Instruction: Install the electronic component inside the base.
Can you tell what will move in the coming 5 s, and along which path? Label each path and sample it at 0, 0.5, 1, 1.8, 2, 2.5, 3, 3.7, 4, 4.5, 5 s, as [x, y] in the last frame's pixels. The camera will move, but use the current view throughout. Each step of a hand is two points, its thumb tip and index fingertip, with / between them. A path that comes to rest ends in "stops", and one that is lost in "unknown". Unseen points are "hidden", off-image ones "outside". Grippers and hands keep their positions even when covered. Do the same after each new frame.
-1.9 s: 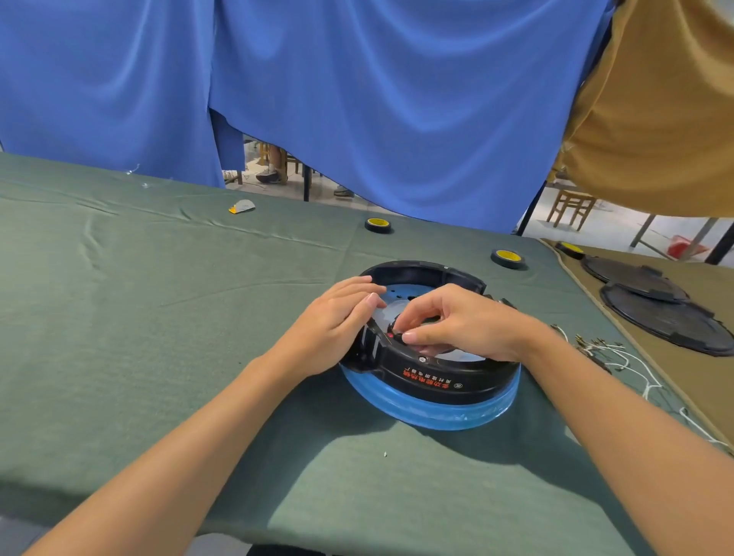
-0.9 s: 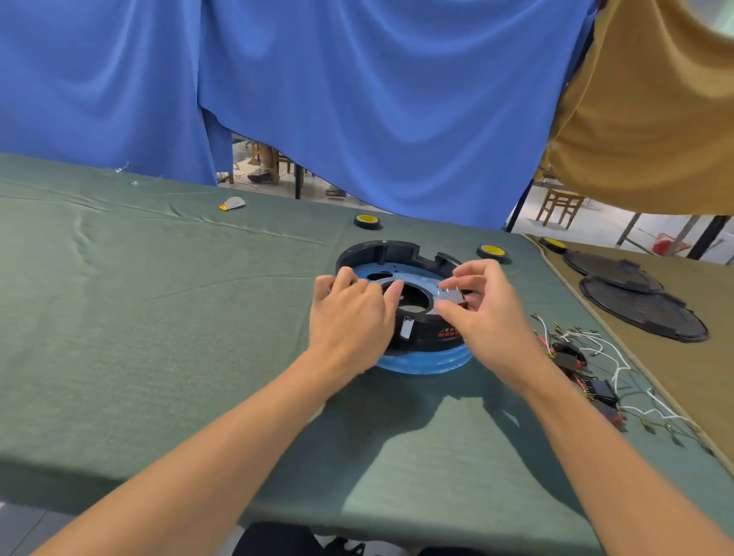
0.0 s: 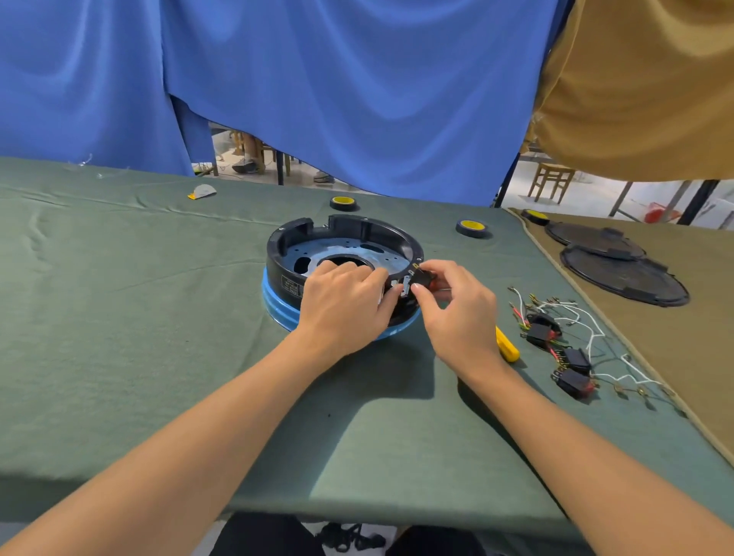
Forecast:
black rocker switch with red button: [422, 279] [406, 281] [399, 278] [397, 281] [396, 283] [391, 290] [390, 286] [410, 287] stops
black rocker switch with red button: [539, 334] [539, 334] [539, 334] [539, 334] [539, 334] [539, 334] [539, 334] [535, 330] [534, 329] [531, 326] [418, 286]
left hand: [396, 280]/[372, 288] [384, 270]/[373, 272] [382, 270]/[371, 275] [381, 269]/[372, 281] [383, 268]/[370, 281] [387, 277]/[369, 273] [390, 295]/[369, 279] [391, 290]/[368, 273] [398, 288]/[377, 277] [401, 286]/[382, 276] [379, 292]/[370, 268]
right hand: [416, 284]/[419, 267] [399, 292]/[403, 271] [393, 288]/[398, 272] [405, 290]/[402, 278] [402, 279]/[403, 270] [397, 281]/[395, 266] [389, 297]/[392, 267] [472, 283]/[469, 274] [520, 320]/[514, 312] [523, 326]/[529, 314] [417, 295]/[418, 281]

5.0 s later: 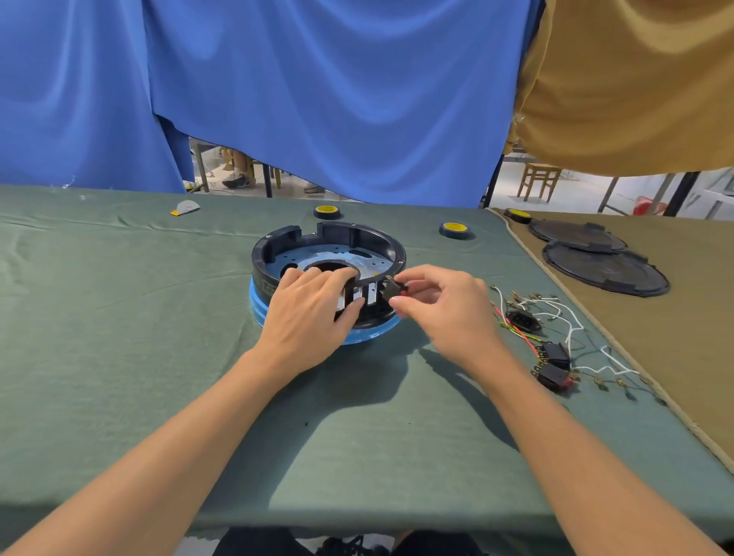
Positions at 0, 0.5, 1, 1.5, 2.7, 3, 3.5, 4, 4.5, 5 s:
black rocker switch with red button: [392, 289] [375, 296] [371, 296] [374, 297] [374, 298] [374, 296] [373, 294] [373, 294] [390, 300] [390, 300]
left hand: [357, 297]/[347, 274] [357, 295]/[347, 282] [361, 303]/[347, 284] [363, 304]/[346, 284] [374, 299]/[354, 281] [376, 295]/[354, 276] [368, 294]/[353, 276] [365, 289]/[350, 280] [366, 284]/[346, 293] [387, 288]/[365, 300]
right hand: [393, 298]/[393, 284] [377, 302]/[375, 283] [373, 299]/[369, 284] [383, 286]/[376, 279] [369, 282]/[361, 280] [377, 284]/[362, 276] [379, 304]/[367, 276] [377, 302]/[369, 277] [453, 283]/[444, 280] [510, 355]/[523, 352]

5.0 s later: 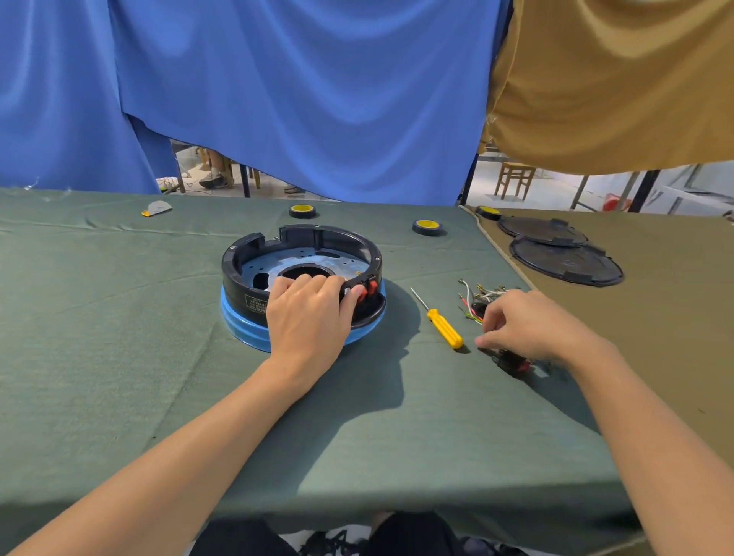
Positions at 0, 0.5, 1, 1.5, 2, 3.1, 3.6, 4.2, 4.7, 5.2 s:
round black and blue base: [303, 288] [311, 295] [310, 297] [311, 279] [309, 267] stops
black rocker switch with red button: [513, 363] [501, 358] [408, 314] [367, 288] [337, 274] [326, 282] [329, 281] stops
left hand: [355, 283]/[335, 295] [353, 304]/[341, 296] [332, 309]/[332, 292] [320, 293]/[323, 279] [315, 279]/[317, 266] [333, 295]/[320, 265] [335, 292]/[321, 264] [334, 291]/[320, 267] [335, 290]/[319, 265] [336, 281]/[320, 259]
right hand: [473, 343]/[485, 340] [478, 358]/[470, 320] [383, 323]/[402, 313] [362, 289]/[367, 276] [347, 280]/[338, 262] [336, 284]/[332, 271] [340, 284]/[333, 273] [345, 277]/[339, 273] [351, 279]/[341, 276] [342, 266]/[341, 253]

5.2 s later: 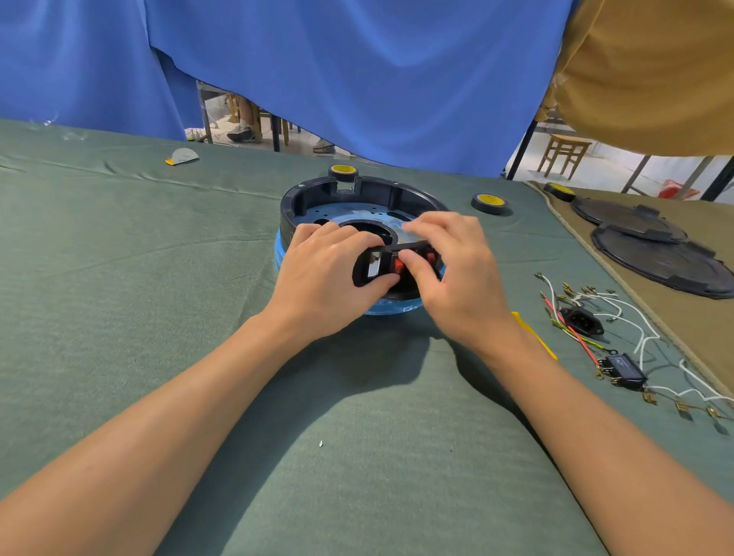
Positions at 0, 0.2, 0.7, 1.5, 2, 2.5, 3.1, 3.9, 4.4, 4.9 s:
round black and blue base: [362, 245] [364, 246] [364, 245] [365, 245] [356, 241] [362, 258] [368, 266] [367, 266] [365, 251] [364, 254]
black rocker switch with red button: [397, 265] [398, 265] [396, 264] [397, 259] [421, 283] stops
black rocker switch with red button: [625, 369] [625, 369] [625, 369] [625, 369] [625, 369] hidden hidden [463, 282] [402, 269] [398, 280]
left hand: [397, 267]/[378, 236] [398, 271]/[376, 239] [395, 267]/[375, 241] [387, 261]/[372, 239] [395, 259]/[371, 237] [421, 272]/[391, 254] [420, 283]/[393, 267] [391, 283]/[372, 273] [378, 267]/[366, 258] [388, 275]/[375, 255]
right hand: [407, 248]/[406, 231] [408, 241]/[400, 242] [400, 240]/[393, 241] [391, 258]/[397, 242] [480, 271]/[474, 273] [610, 338]/[613, 338] [609, 351]/[594, 330] [453, 292]/[455, 267] [414, 284]/[399, 246] [392, 296]/[395, 267]

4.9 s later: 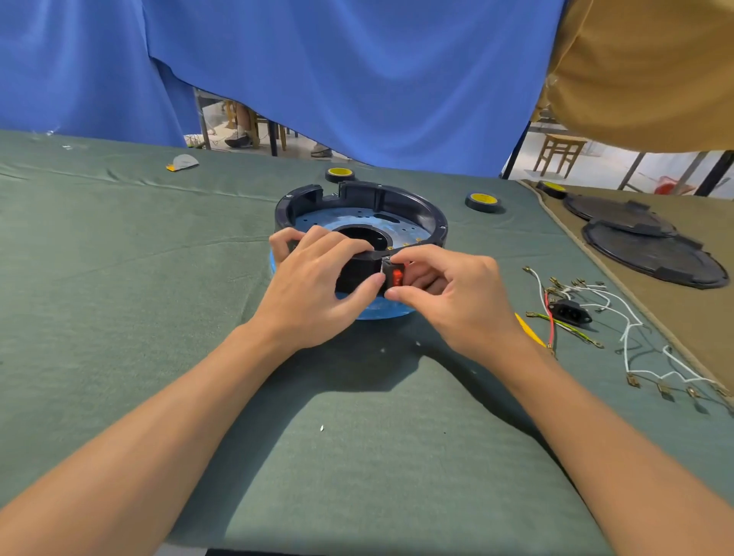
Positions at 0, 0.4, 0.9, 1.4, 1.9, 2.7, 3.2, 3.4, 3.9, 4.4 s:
round black and blue base: [359, 251] [358, 250] [358, 251] [358, 249] [358, 248] [357, 251] [363, 259] [362, 259] [359, 264] [342, 275]
black rocker switch with red button: [392, 275] [388, 276] [388, 272] [383, 265] [390, 266] [386, 263] [376, 272] [220, 246] stops
left hand: [382, 269]/[370, 252] [386, 285]/[373, 250] [391, 276]/[371, 253] [386, 275]/[367, 252] [391, 270]/[367, 243] [391, 271]/[367, 247] [367, 259]/[364, 257] [377, 253]/[365, 256] [392, 267]/[400, 265] [457, 258]/[422, 272]
right hand: [387, 291]/[389, 263] [396, 279]/[390, 257] [393, 260]/[388, 256] [387, 253]/[382, 245] [386, 250]/[381, 243] [380, 257]/[379, 246] [378, 265]/[374, 259] [433, 233]/[431, 220] [437, 247]/[431, 239] [506, 268]/[494, 270]

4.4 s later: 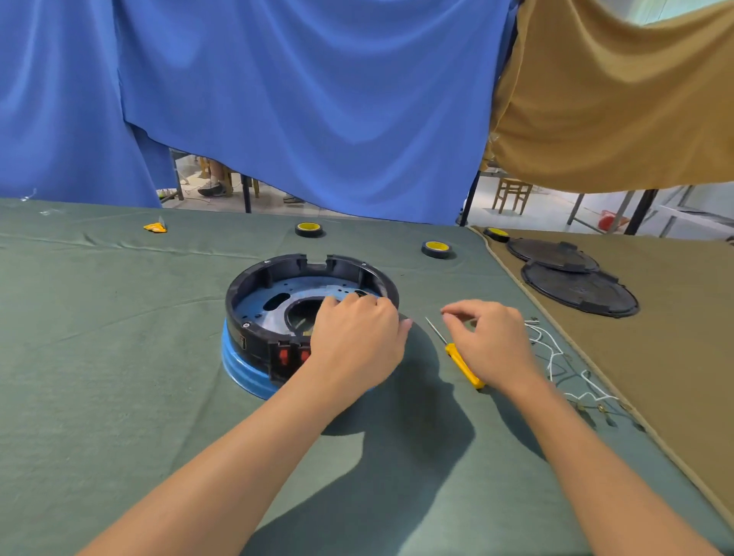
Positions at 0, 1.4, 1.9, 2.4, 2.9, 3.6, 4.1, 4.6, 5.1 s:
round black and blue base: [310, 327] [309, 320] [299, 326] [291, 327] stops
black power inlet socket: hidden [421, 312] [414, 305] [405, 295] [396, 280] [362, 282] [369, 286] [370, 292] [365, 293]
left hand: [405, 308]/[378, 321] [390, 299]/[366, 297] [368, 317]/[345, 328] [377, 299]/[366, 309] [368, 298]/[363, 313] [363, 284]/[359, 269] [364, 284]/[370, 270] [362, 291]/[372, 281] [357, 292]/[360, 283]
right hand: [448, 314]/[439, 315] [423, 304]/[407, 295] [408, 322]/[406, 293] [389, 307]/[395, 279] [398, 277]/[394, 269] [403, 280]/[398, 292] [391, 292]/[383, 302] [388, 293]/[381, 303] [392, 300]/[389, 291]

